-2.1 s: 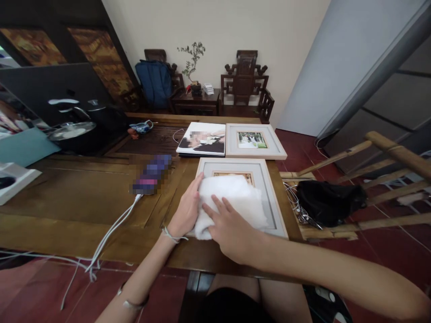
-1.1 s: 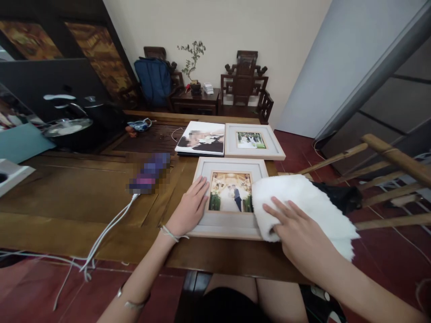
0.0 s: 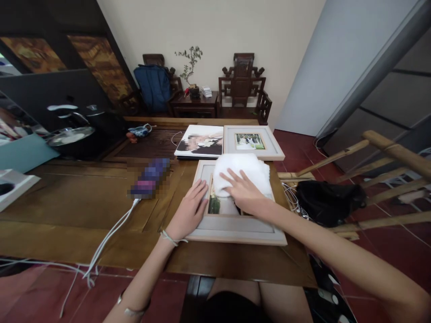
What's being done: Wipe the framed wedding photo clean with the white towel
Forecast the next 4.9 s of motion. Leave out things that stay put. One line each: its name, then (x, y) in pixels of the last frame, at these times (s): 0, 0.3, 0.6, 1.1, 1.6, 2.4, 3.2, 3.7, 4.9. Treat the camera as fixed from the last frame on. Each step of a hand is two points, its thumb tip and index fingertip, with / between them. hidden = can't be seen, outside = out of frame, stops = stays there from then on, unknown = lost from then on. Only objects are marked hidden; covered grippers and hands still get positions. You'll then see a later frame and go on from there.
white towel: (242, 179) (228, 162) (270, 166) (269, 199) (265, 184) (261, 168) (263, 157) (271, 230) (258, 176)
right hand: (236, 193)/(222, 190) (220, 176)/(214, 175) (265, 179)/(255, 179) (272, 220)/(250, 219) (258, 201)/(245, 194) (258, 182)/(245, 175) (270, 174)/(249, 170) (267, 266)/(246, 252) (257, 191)/(239, 182)

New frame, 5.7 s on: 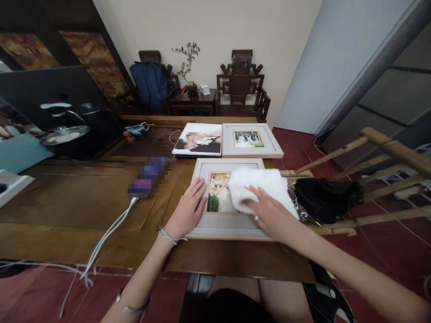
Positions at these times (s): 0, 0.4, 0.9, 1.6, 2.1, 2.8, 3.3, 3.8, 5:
white towel: (261, 193) (259, 181) (258, 210) (262, 221) (255, 176) (252, 236) (248, 163) (247, 234) (257, 211)
right hand: (262, 213)/(241, 201) (256, 198)/(241, 190) (255, 234)/(235, 223) (263, 250)/(239, 243) (251, 190)/(235, 182) (256, 272)/(229, 265) (243, 180)/(229, 175) (240, 272)/(223, 262) (243, 238)/(233, 232)

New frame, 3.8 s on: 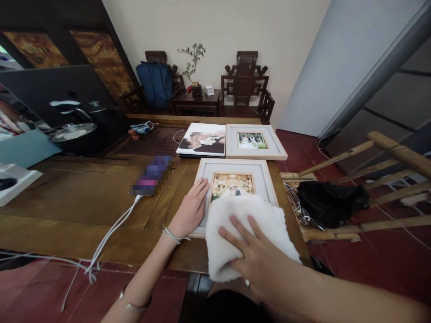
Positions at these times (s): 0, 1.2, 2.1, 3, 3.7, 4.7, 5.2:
white towel: (249, 236) (260, 213) (274, 168) (278, 179) (265, 178) (269, 215) (261, 162)
left hand: (207, 197)/(213, 183) (208, 194)/(211, 182) (209, 198)/(215, 185) (203, 195)/(214, 184) (200, 197)/(214, 187) stops
right hand: (242, 274)/(225, 263) (246, 240)/(235, 233) (274, 184)/(258, 179) (278, 197)/(265, 194) (259, 193)/(249, 189) (265, 238)/(246, 230) (266, 179)/(247, 175)

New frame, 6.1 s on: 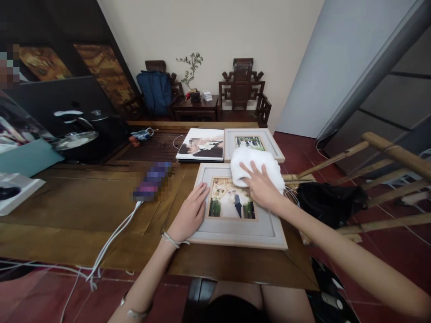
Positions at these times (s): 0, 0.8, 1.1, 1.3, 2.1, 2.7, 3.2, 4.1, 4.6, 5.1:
white towel: (257, 170) (255, 185) (254, 174) (258, 206) (260, 193) (258, 169) (261, 222) (256, 228) (229, 163) (277, 176)
right hand: (255, 188)/(239, 180) (256, 201)/(236, 193) (250, 190)/(236, 183) (257, 233)/(235, 225) (265, 216)/(246, 211) (255, 186)/(241, 178) (268, 249)/(241, 238) (258, 257)/(233, 250) (222, 180)/(214, 176) (274, 192)/(260, 189)

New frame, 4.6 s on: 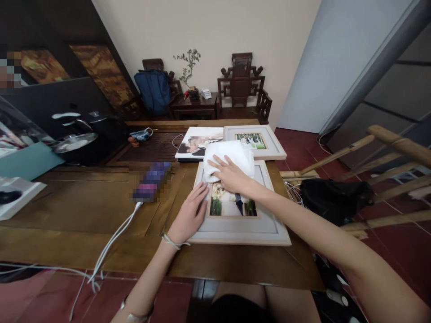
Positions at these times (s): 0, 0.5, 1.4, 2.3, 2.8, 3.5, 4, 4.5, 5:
white towel: (229, 161) (279, 173) (298, 216) (262, 169) (255, 198) (260, 230) (253, 165) (260, 231) (254, 184)
right hand: (222, 179)/(214, 175) (276, 191)/(262, 187) (287, 244)/(271, 241) (258, 188)/(246, 182) (250, 220)/(233, 214) (266, 262)/(245, 249) (251, 181)/(238, 174) (270, 264)/(245, 253) (255, 204)/(237, 198)

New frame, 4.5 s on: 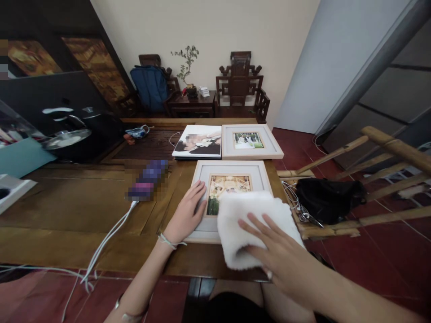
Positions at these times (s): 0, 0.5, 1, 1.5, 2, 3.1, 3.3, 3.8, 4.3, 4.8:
white towel: (257, 229) (252, 183) (252, 185) (253, 214) (216, 195) (257, 172) (232, 161) (262, 164) (260, 220) (258, 185)
right hand: (266, 262)/(242, 251) (252, 202)/(234, 196) (254, 202)/(233, 194) (254, 243)/(227, 234) (210, 216)/(199, 214) (258, 189)/(241, 183) (228, 176)/(212, 169) (259, 178)/(246, 174) (269, 252)/(237, 241) (259, 204)/(241, 196)

